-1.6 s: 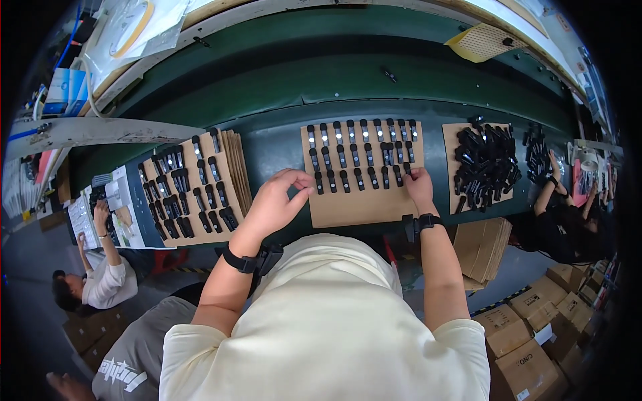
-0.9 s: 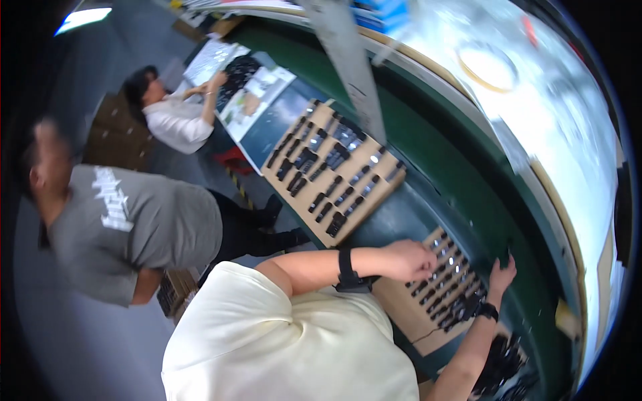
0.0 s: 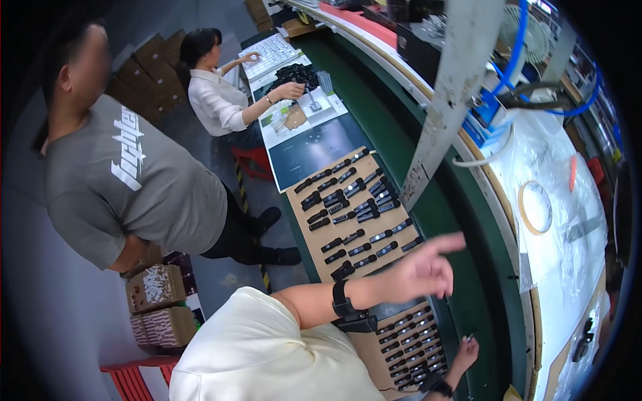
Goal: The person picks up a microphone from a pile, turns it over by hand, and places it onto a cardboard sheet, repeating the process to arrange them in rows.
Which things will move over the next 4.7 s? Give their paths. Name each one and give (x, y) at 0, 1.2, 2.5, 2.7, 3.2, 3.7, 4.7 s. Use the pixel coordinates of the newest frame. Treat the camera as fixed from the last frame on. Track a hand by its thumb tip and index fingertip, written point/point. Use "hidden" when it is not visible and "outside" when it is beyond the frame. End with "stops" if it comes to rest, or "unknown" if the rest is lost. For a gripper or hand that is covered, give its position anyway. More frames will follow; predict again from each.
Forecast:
black clip-on microphone: (468, 340) (389, 383) (380, 400) (385, 397) (408, 391) (410, 389) hidden
left hand: (446, 284)/(461, 239) (393, 378)/(404, 371) (371, 376)/(385, 370) (372, 373)/(386, 369) (383, 343)/(397, 336) (392, 342)/(399, 336) (368, 217)/(365, 166)
right hand: (464, 339)/(469, 339) (394, 381)/(407, 376) (376, 386)/(392, 386) (379, 384)/(393, 383) (400, 386)/(400, 388) (407, 387)/(404, 391) outside/(419, 400)

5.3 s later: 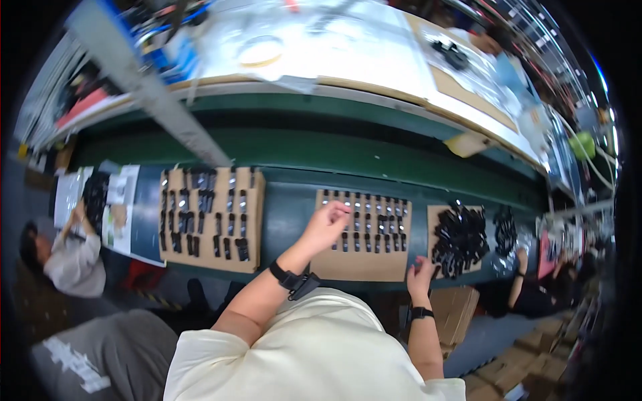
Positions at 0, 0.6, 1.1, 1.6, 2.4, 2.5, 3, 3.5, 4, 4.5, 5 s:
black clip-on microphone: hidden hidden hidden hidden (387, 233) (384, 236) (355, 261) (356, 266) (318, 250) (313, 260) (318, 262)
black clip-on microphone: hidden hidden hidden hidden (414, 235) (414, 239) (392, 275) (391, 282) (389, 264) (392, 280) (396, 283)
left hand: (346, 218)/(349, 213) (320, 241)/(321, 237) (313, 270)/(313, 267) (330, 259)/(326, 257) (387, 243)/(387, 228) (381, 246)/(381, 230) (347, 271)/(352, 253) (345, 272)/(353, 253) (318, 250)/(318, 241) (313, 257)/(312, 252) (318, 258)/(314, 253)
right hand: (415, 267)/(421, 257) (433, 163)/(433, 158) (416, 151)/(415, 146) (365, 143)/(363, 135) (400, 239)/(398, 226) (396, 242)/(394, 229) (364, 272)/(368, 255) (363, 280)/(368, 264) (375, 264)/(382, 253) (385, 276)/(389, 271) (390, 279)/(394, 274)

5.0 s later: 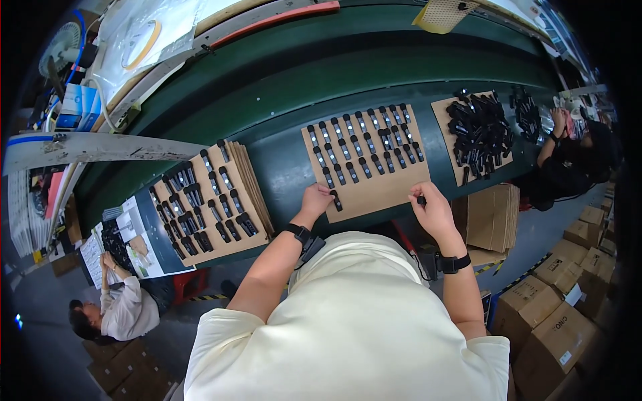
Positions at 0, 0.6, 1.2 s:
black clip-on microphone: (336, 200) (329, 207) (311, 224)
black clip-on microphone: (421, 200) (384, 187) (356, 209)
left hand: (334, 197)/(328, 193) (357, 191)/(356, 181) (348, 223)/(346, 200)
right hand: (414, 198)/(416, 191) (376, 180)/(359, 163) (363, 224)/(363, 202)

